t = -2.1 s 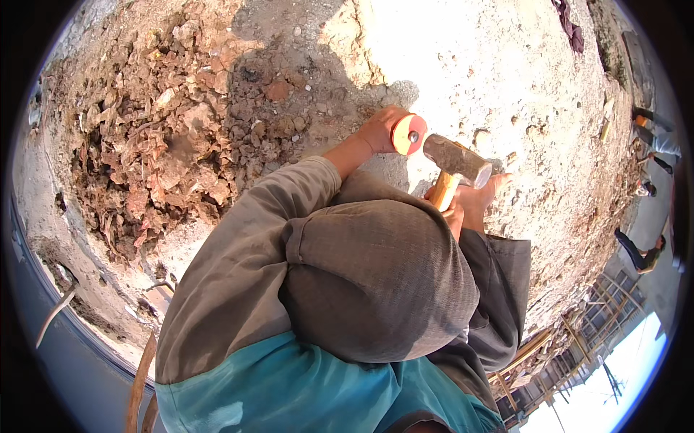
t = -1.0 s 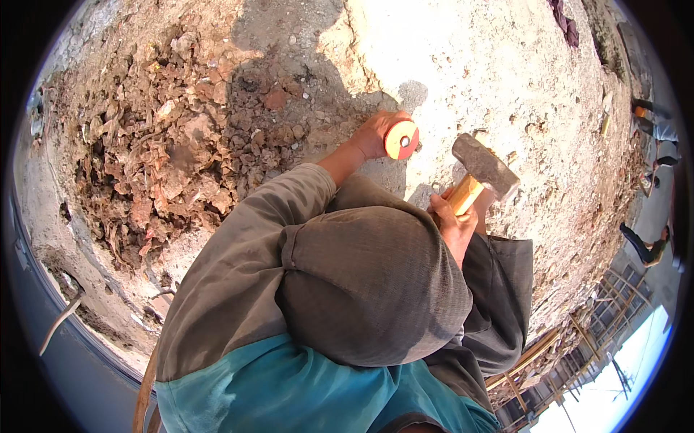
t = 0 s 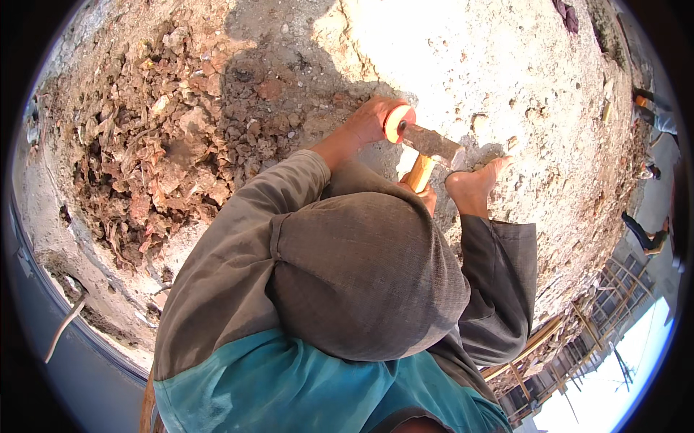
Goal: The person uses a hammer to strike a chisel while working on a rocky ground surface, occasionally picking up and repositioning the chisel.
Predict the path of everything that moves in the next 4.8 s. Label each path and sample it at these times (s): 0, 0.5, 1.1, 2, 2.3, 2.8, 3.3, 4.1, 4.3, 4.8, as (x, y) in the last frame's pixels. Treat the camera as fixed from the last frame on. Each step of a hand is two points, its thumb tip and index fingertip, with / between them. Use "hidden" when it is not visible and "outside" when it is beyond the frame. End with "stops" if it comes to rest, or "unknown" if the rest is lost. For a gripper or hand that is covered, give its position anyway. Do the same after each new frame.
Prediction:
wooden-handled hammer: (424, 160) (420, 172) (518, 181) (423, 175) (424, 174) (423, 174) (426, 177) (425, 170) (435, 169) (413, 153)
chisel with red hand guard: (398, 123) (370, 111) (401, 117) (271, 108) (340, 112) (331, 95) (361, 89) (394, 159) (389, 141) (382, 129)
left hand: (407, 125)/(407, 108) (388, 120)/(390, 103) (404, 123)/(405, 105) (296, 116)/(286, 98) (340, 120)/(339, 101) (342, 103)/(340, 87) (366, 108)/(374, 92) (402, 167)/(404, 146) (402, 151)/(401, 131) (395, 143)/(395, 127)
right hand: (397, 183)/(403, 186) (401, 195)/(407, 195) (482, 145)/(488, 150) (412, 180)/(403, 180) (414, 178)/(409, 178) (419, 172)/(410, 174) (421, 177)/(415, 176) (418, 171)/(414, 169) (426, 176)/(424, 175) (427, 169)/(440, 164)

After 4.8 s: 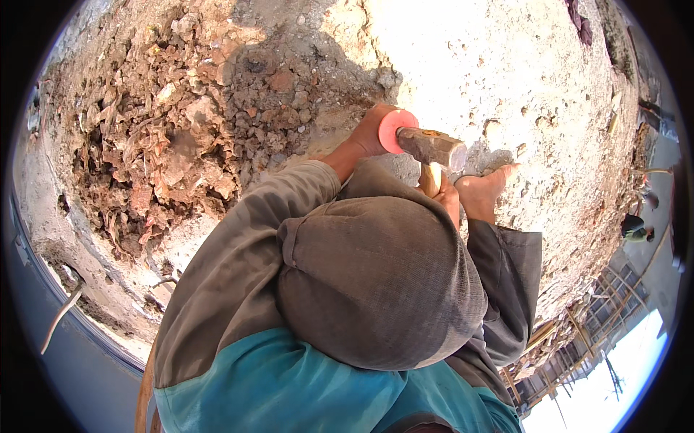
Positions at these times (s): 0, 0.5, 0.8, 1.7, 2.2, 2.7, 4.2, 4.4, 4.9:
wooden-handled hammer: (432, 158) (422, 164) (500, 168) (447, 178) (440, 187) (433, 204) (436, 214) (436, 204) (509, 186)
chisel with red hand guard: (396, 130) (386, 140) (390, 142) (387, 152) (265, 69) (303, 76) (273, 79) (350, 120) (388, 142)
left hand: (408, 144)/(409, 129) (398, 147)/(401, 130) (395, 142)/(398, 126) (393, 145)/(403, 128) (286, 63)/(278, 53) (316, 80)/(312, 68) (301, 87)/(301, 77) (363, 130)/(360, 108) (388, 142)/(387, 122)
right hand: (445, 175)/(458, 171) (424, 187)/(429, 180) (443, 180)/(445, 183) (436, 212)/(440, 202) (425, 212)/(431, 209) (422, 226)/(425, 221) (426, 221)/(424, 216) (424, 220)/(425, 217) (447, 175)/(467, 163)

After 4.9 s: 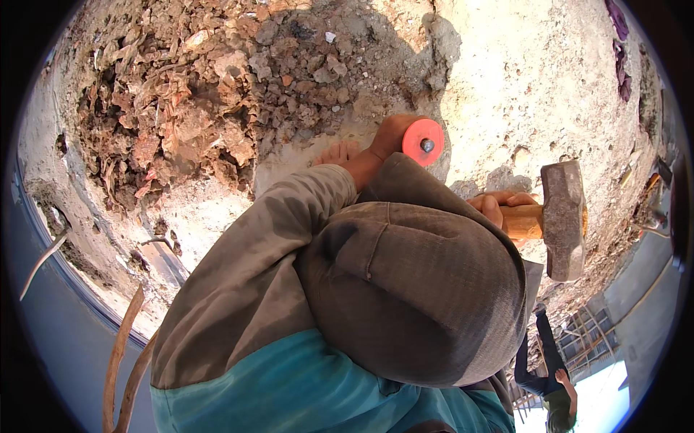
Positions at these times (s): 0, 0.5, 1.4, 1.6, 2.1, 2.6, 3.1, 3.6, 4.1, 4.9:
wooden-handled hammer: (539, 221) (573, 257) (546, 194) (591, 265) (610, 277) (608, 276) (606, 259) (568, 208) (507, 187) (606, 259)
chisel with red hand guard: (423, 143) (418, 139) (420, 135) (422, 131) (423, 134) (425, 137) (424, 135) (426, 132) stops
left hand: (423, 142)/(427, 123) (420, 139)/(423, 122) (423, 141)/(425, 115) (422, 142)/(424, 114) (423, 144)/(426, 117) (427, 144)/(429, 119) (427, 140)/(429, 115) (426, 135)/(428, 112) (432, 129)/(430, 105) (427, 127)/(427, 105)
right hand: (486, 196)/(505, 189) (543, 213)/(557, 215) (503, 209)/(510, 198) (573, 214)/(583, 213) (602, 237)/(596, 236) (590, 242)/(592, 236) (568, 232)/(572, 227) (520, 216)/(528, 209) (486, 209)/(496, 203) (594, 224)/(593, 224)

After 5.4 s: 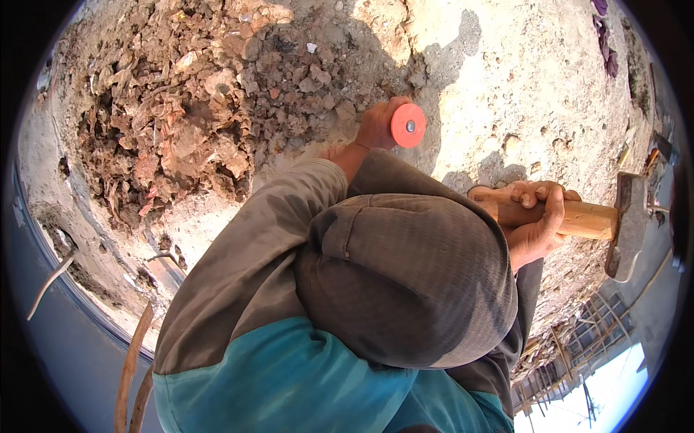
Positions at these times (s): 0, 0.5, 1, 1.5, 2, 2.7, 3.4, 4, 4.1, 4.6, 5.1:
wooden-handled hammer: (586, 220) (466, 164) (466, 184) (464, 180) (462, 187) (462, 197) (459, 192) stops
chisel with red hand guard: (408, 126) (363, 99) (402, 126) (331, 80) (267, 69) (323, 126) (319, 121) (304, 77) (366, 68) (267, 71) (308, 65)
left hand: (410, 127)/(408, 104) (379, 115)/(377, 100) (404, 129)/(407, 115) (362, 90)/(359, 88) (295, 68)/(293, 72) (322, 135)/(332, 116) (306, 127)/(313, 111) (322, 95)/(319, 67) (375, 86)/(372, 62) (281, 77)/(279, 61) (326, 66)/(321, 61)
right hand: (551, 187)/(549, 186) (444, 193)/(449, 194) (458, 194)/(463, 192) (447, 198)/(455, 194) (451, 201)/(463, 193) (530, 202)/(507, 173) (446, 194)/(460, 190) (455, 188)/(451, 190) stops

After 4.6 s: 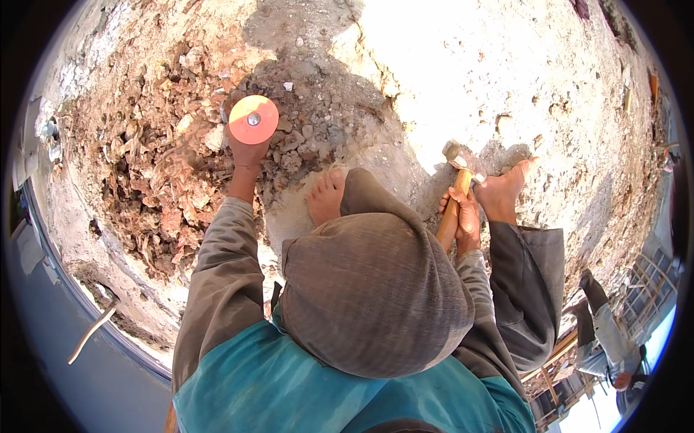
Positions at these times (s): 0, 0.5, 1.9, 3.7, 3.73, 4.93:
wooden-handled hammer: (461, 187) (462, 187) (462, 179) (481, 108) (474, 86) (356, 6)
chisel with red hand guard: (254, 119) (290, 103) (308, 52) (316, 11) (318, 9) (329, 24)
left hand: (268, 121)/(262, 108) (307, 100)/(301, 96) (334, 53)/(328, 48) (334, 17)/(329, 8) (337, 18)/(332, 8) (349, 33)/(343, 13)
right hand: (452, 189)/(454, 187) (457, 185)/(454, 186) (458, 186)/(454, 183) (460, 135)/(468, 115) (455, 125)/(466, 100) (366, 36)/(375, 25)

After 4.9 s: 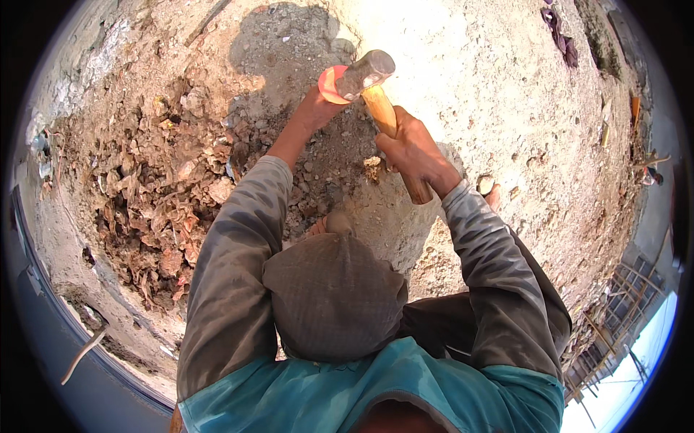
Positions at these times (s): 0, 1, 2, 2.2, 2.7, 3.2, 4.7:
wooden-handled hammer: (376, 103) (464, 29) (439, 7) (368, 80) (362, 10) (459, 138) (457, 168)
chisel with red hand guard: (334, 86) (344, 88) (321, 97) (321, 97) (324, 98) (327, 98) (299, 110)
left hand: (354, 98)/(348, 74) (349, 101)/(343, 88) (335, 105)/(327, 89) (339, 108)/(334, 89) (336, 100)/(325, 82) (343, 109)/(329, 89) (320, 107)/(317, 108)
right hand: (379, 126)/(386, 110) (388, 52)/(412, 29) (406, 65)/(424, 47) (370, 115)/(385, 93) (361, 84)/(384, 57) (445, 157)/(447, 158) (451, 174)/(448, 172)

